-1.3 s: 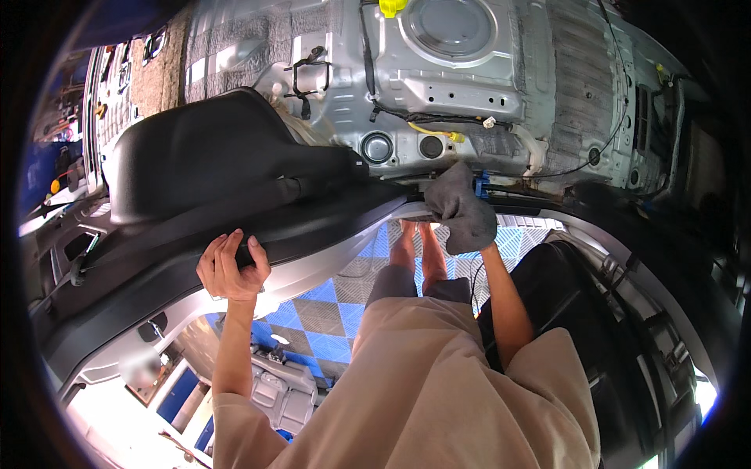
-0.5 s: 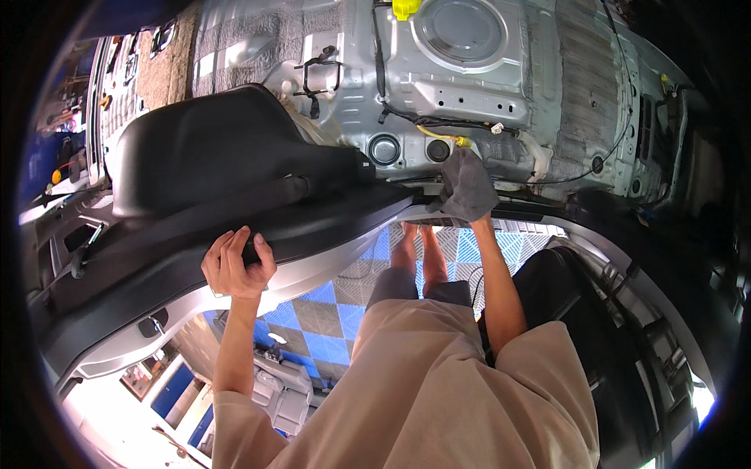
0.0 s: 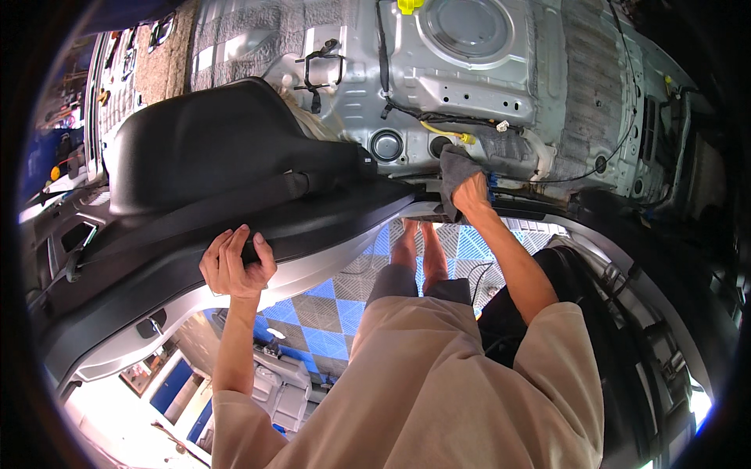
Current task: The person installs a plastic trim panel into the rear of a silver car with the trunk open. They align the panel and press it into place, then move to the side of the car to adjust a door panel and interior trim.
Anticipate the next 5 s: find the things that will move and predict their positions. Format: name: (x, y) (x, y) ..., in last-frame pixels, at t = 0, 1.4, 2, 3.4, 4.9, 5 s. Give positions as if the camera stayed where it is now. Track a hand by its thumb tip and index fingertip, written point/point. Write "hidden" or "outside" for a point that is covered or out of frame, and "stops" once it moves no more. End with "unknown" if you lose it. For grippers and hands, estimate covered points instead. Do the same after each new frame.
gray cloth: (458, 176) (487, 215) (456, 174) (456, 177) (448, 166) (447, 160)
right hand: (447, 168)/(448, 158) (520, 224)/(504, 202) (436, 173)/(443, 162) (456, 174)/(452, 164) (442, 175)/(446, 176) (442, 169)/(444, 168)

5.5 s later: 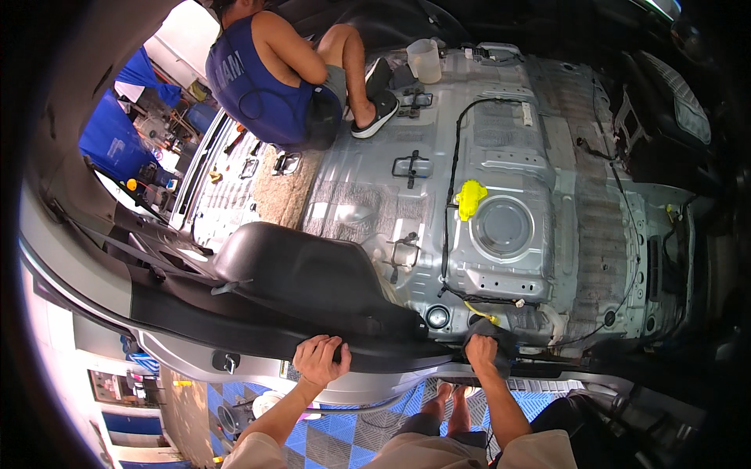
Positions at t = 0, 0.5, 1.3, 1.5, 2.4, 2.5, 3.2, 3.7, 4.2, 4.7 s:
gray cloth: (490, 341) (481, 336) (489, 336) (486, 338) (488, 340) (488, 340) (489, 349) (519, 315) (476, 326) (460, 302)
right hand: (472, 342)/(473, 344) (467, 340)/(472, 341) (472, 340)/(473, 341) (474, 340)/(475, 342) (468, 337)/(478, 335) (470, 338)/(479, 335) (489, 342)/(494, 343) (537, 291)/(546, 287) (480, 289)/(488, 280) (544, 261)/(551, 264)

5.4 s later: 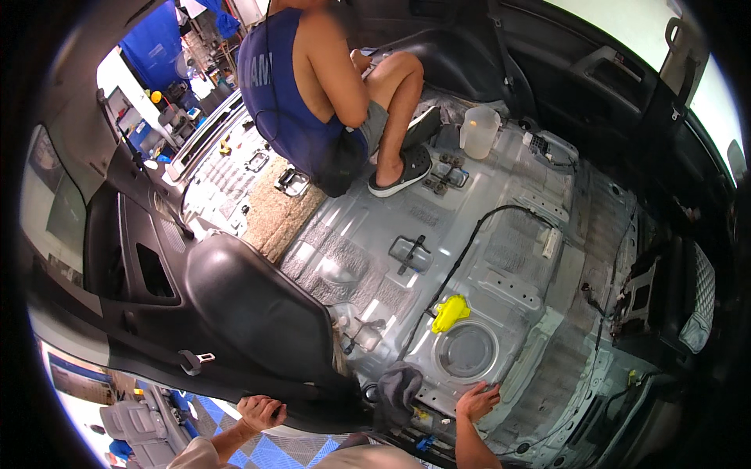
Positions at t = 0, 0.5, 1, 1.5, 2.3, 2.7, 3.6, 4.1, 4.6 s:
left hand: (281, 404)/(277, 405) (278, 403)/(276, 403) (279, 403)/(275, 403) (280, 404)/(276, 404) (279, 404)/(274, 403) (278, 405)/(273, 403) (339, 186)/(333, 193) (353, 198)/(350, 204) (320, 334)/(310, 323)

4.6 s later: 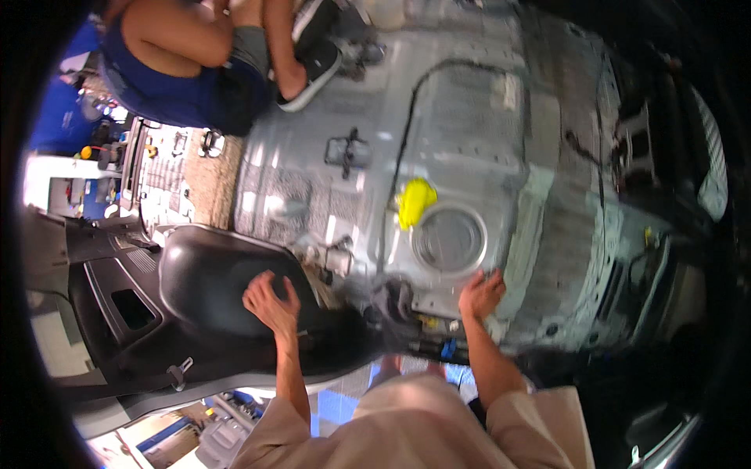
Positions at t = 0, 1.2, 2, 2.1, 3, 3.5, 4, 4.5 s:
thin black cable: hidden hidden hidden hidden (448, 380) (464, 390) (471, 406) hidden
left hand: (288, 280)/(273, 274) (367, 231)/(334, 208) (358, 249)/(332, 218) (357, 249)/(331, 218) (361, 235)/(331, 198) (359, 232)/(330, 193) (361, 236)/(332, 198) (359, 239)/(329, 202)
right hand: (481, 272)/(497, 270) (484, 269)/(502, 266) (478, 269)/(496, 267) (478, 269)/(495, 267) (412, 394)/(429, 393) (442, 407)/(433, 409) (466, 431)/(457, 441) (499, 394)/(505, 402)

